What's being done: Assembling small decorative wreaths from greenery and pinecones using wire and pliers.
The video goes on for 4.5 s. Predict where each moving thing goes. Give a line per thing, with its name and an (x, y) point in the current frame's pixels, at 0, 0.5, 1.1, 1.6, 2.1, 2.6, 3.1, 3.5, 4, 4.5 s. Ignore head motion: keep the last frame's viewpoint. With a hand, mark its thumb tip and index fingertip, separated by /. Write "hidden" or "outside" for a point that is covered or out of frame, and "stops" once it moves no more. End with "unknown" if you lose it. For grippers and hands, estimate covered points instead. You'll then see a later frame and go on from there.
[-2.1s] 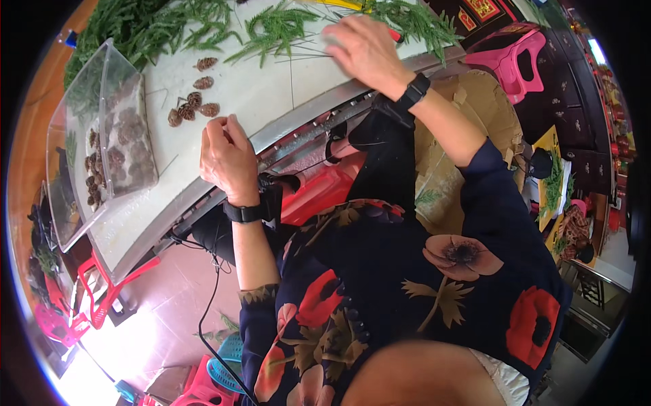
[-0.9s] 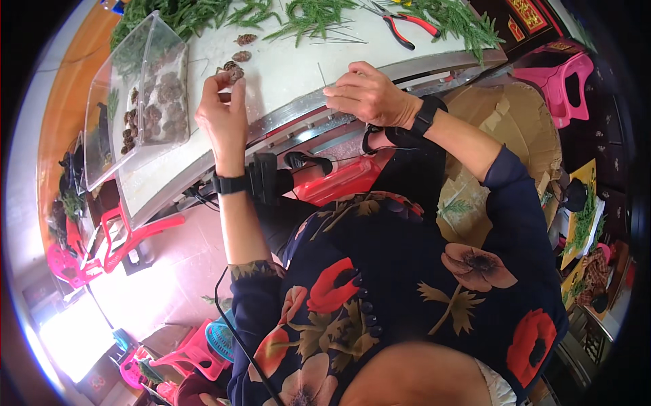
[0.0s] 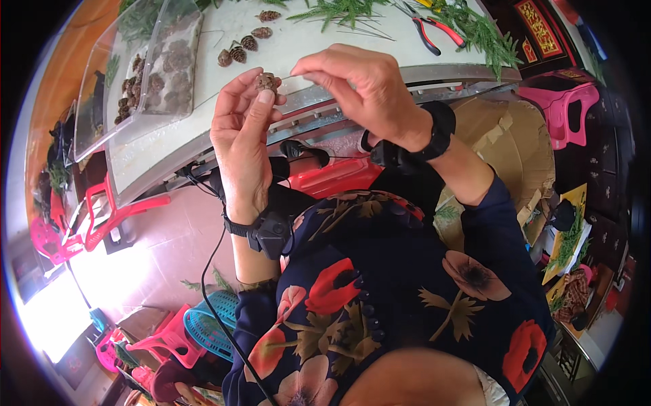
small brown pinecone: (267, 83) (260, 88) (276, 91) (271, 101) (273, 109) (285, 117) (295, 138) (299, 145) (290, 133) (299, 130)
thin dark wire: (290, 77) (276, 85) (278, 86) (257, 99) (262, 103) (278, 103) (289, 124) (282, 123) (287, 110) (296, 99)
left hand: (265, 92)/(259, 72) (265, 96)/(250, 77) (276, 99)/(268, 79) (244, 101)/(256, 85) (246, 110)/(262, 92) (256, 115)/(278, 95) (267, 128)/(300, 110) (280, 129)/(307, 122) (284, 120)/(296, 105) (293, 111)/(299, 103)
right hand: (313, 73)/(303, 67) (306, 83)/(297, 77) (292, 89)/(294, 86) (295, 98)/(294, 92) (299, 92)/(299, 86) (309, 90)/(306, 81) (317, 112)/(313, 106) (308, 109)/(303, 104) (303, 86)/(294, 86) (300, 112)/(294, 114)

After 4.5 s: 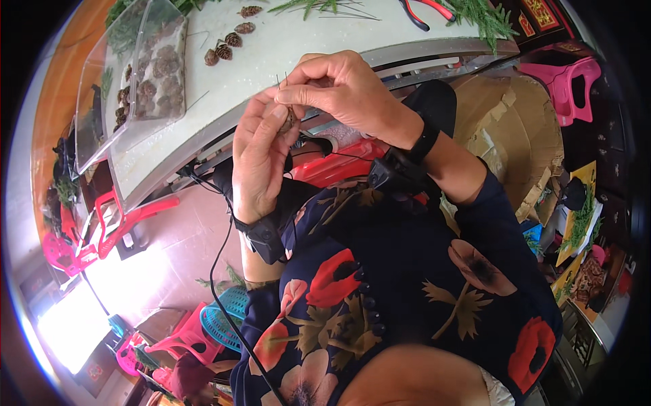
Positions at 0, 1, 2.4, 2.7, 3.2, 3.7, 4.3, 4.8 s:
small brown pinecone: (286, 120) (294, 115) (294, 80) (298, 66) (347, 43) (347, 46) (370, 27) (303, 74)
thin dark wire: (282, 89) (296, 104) (298, 57) (309, 49) (350, 24) (349, 26) (369, 2) hidden
small green sprig wreath: hidden hidden hidden hidden hidden outside (252, 29) (259, 68)
left hand: (277, 102)/(283, 93) (290, 112)/(305, 114) (304, 77)/(297, 76) (314, 62)/(301, 53) (281, 2)/(282, 5) outside (267, 26)/(276, 32) (269, 58)/(279, 63)
right hand: (283, 101)/(279, 104) (315, 101)/(294, 99) (304, 73)/(299, 62) (320, 59)/(311, 63) (354, 29)/(347, 31) (354, 33)/(348, 36) (380, 4)/(365, 10) (304, 57)/(303, 54)

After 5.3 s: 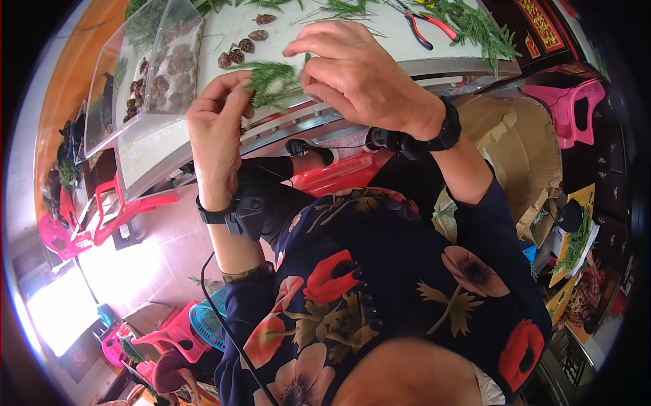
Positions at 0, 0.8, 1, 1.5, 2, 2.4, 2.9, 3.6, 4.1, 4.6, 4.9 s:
small brown pinecone: (304, 96) (293, 114) (294, 106) (298, 106) (301, 106) (303, 106) (305, 106) (307, 113) (305, 111) (313, 111) (318, 111)
small green sprig wreath: (271, 83) (264, 91) (268, 88) (273, 88) (281, 86) (288, 91) (291, 95) (293, 94) (289, 98) (299, 99) (305, 99)
left hand: (250, 86)/(256, 79) (261, 93)/(254, 86) (246, 91)/(249, 84) (247, 91)/(252, 84) (255, 92)/(261, 84) (266, 94)/(275, 85) (270, 98)/(275, 87) (276, 95)/(280, 86) (266, 99)/(276, 94) (309, 107)/(305, 101) (309, 109)/(300, 106)
right hand: (313, 84)/(319, 82) (298, 102)/(299, 97) (298, 93)/(300, 85) (303, 91)/(307, 85) (311, 92)/(316, 86) (314, 93)/(320, 87) (317, 93)/(323, 87) (313, 96)/(317, 89) (307, 111)/(312, 93) (323, 108)/(332, 106) (333, 109)/(335, 96)

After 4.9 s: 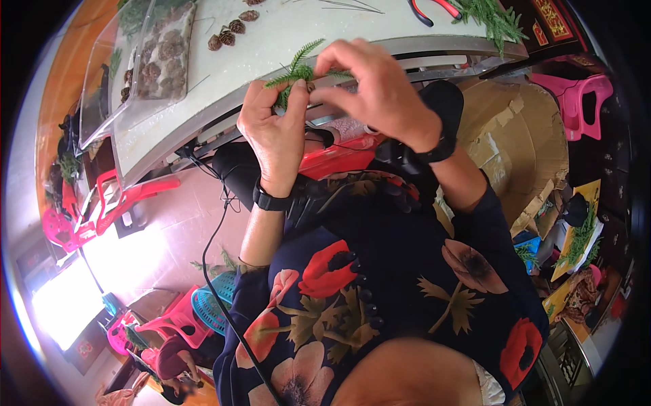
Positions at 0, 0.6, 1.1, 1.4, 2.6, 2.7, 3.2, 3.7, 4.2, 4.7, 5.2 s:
small brown pinecone: (309, 88) (309, 92) (309, 96) (302, 99) (307, 85) (307, 84) (306, 98) (291, 100) (273, 101) hidden hidden
thin dark wire: hidden hidden (296, 69) hidden hidden hidden (302, 68) (289, 67) (277, 67) (293, 82) (301, 77)
small green sprig wreath: (296, 77) (303, 79) (307, 86) (303, 89) (296, 72) (295, 74) (316, 87) (302, 97) (289, 99) (309, 116) (310, 108)
left hand: (300, 87)/(291, 85) (304, 95)/(296, 88) (296, 89)/(292, 89) (289, 88)/(285, 95) (297, 82)/(295, 71) (296, 80)/(293, 70) (289, 77)/(291, 79) (286, 82)/(291, 79) (272, 77)/(281, 75) (284, 86)/(293, 83) (300, 91)/(301, 89)
right hand: (324, 85)/(325, 71) (310, 72)/(312, 75) (307, 67)/(305, 65) (295, 76)/(298, 74) (317, 67)/(307, 63) (320, 65)/(309, 62) (315, 66)/(310, 60) (295, 62)/(291, 55) (298, 106)/(290, 99) (298, 79)/(293, 66) (315, 82)/(317, 73)

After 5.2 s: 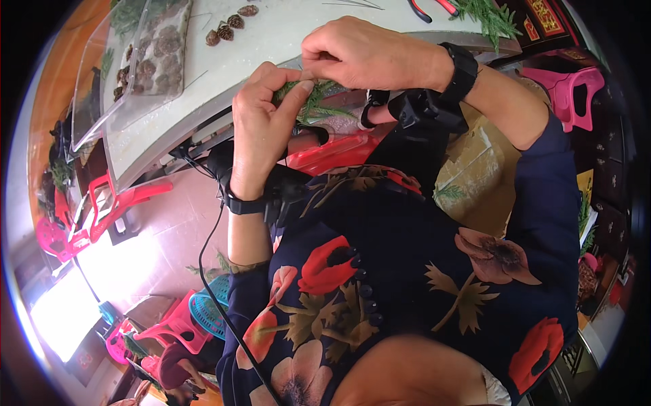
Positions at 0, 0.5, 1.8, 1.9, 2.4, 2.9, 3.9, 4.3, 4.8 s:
thin dark wire: (303, 71) (303, 77) (302, 74) (306, 75) (303, 71) (296, 64) (284, 51) (277, 55) (287, 52)
small green sprig wreath: (312, 103) (314, 114) (310, 114) (309, 111) (312, 113) (286, 64) (315, 79) (307, 79) (306, 75)
red and black pliers: (426, 5) (426, 5) (426, 5) (426, 5) (426, 5) (426, 5) (407, 3) (407, 10) (398, 12)
left hand: (303, 85)/(303, 83) (294, 85)/(303, 85) (291, 81)/(303, 84) (298, 84)/(306, 86) (296, 80)/(304, 84) (309, 71)/(306, 69) (274, 64)/(287, 61) (271, 66)/(281, 64) (288, 63)/(291, 61)
right hand: (317, 76)/(319, 67) (318, 60)/(301, 55) (316, 76)/(304, 53) (313, 74)/(303, 55) (318, 50)/(312, 45) (324, 56)/(349, 64) (406, 23)/outside (423, 25)/outside (405, 30)/(405, 14)

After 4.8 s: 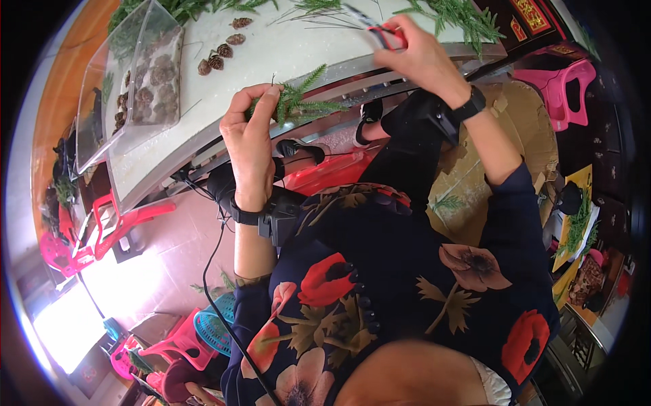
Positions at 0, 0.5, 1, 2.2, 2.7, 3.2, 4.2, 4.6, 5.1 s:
small brown pinecone: hidden hidden hidden (288, 111) hidden hidden (301, 135) (306, 127) (313, 124)
thin dark wire: (273, 80) (275, 79) (281, 83) hidden (292, 85) hidden hidden hidden hidden
small green sprig wreath: (292, 101) (284, 98) (289, 104) (302, 104) (303, 107) (305, 108) (326, 133) (328, 120) (330, 125)
red and black pliers: (378, 30) (321, 89) (324, 87) (338, 69) (340, 86) (343, 90) (357, 101) stops
left hand: (274, 91)/(277, 88) (274, 91)/(270, 83) (280, 92)/(279, 87) (289, 88)/(295, 85) (296, 92)/(293, 93) (296, 94)/(288, 97) (304, 107)/(319, 109) (307, 106)/(320, 104) (311, 107)/(324, 108)
right hand: (386, 48)/(386, 31) (331, 109)/(319, 107) (325, 106)/(336, 96) (362, 70)/(354, 47) (362, 116)/(353, 112) (363, 111)/(358, 104) (368, 122)/(349, 102) (371, 114)/(360, 97) (365, 114)/(352, 98)

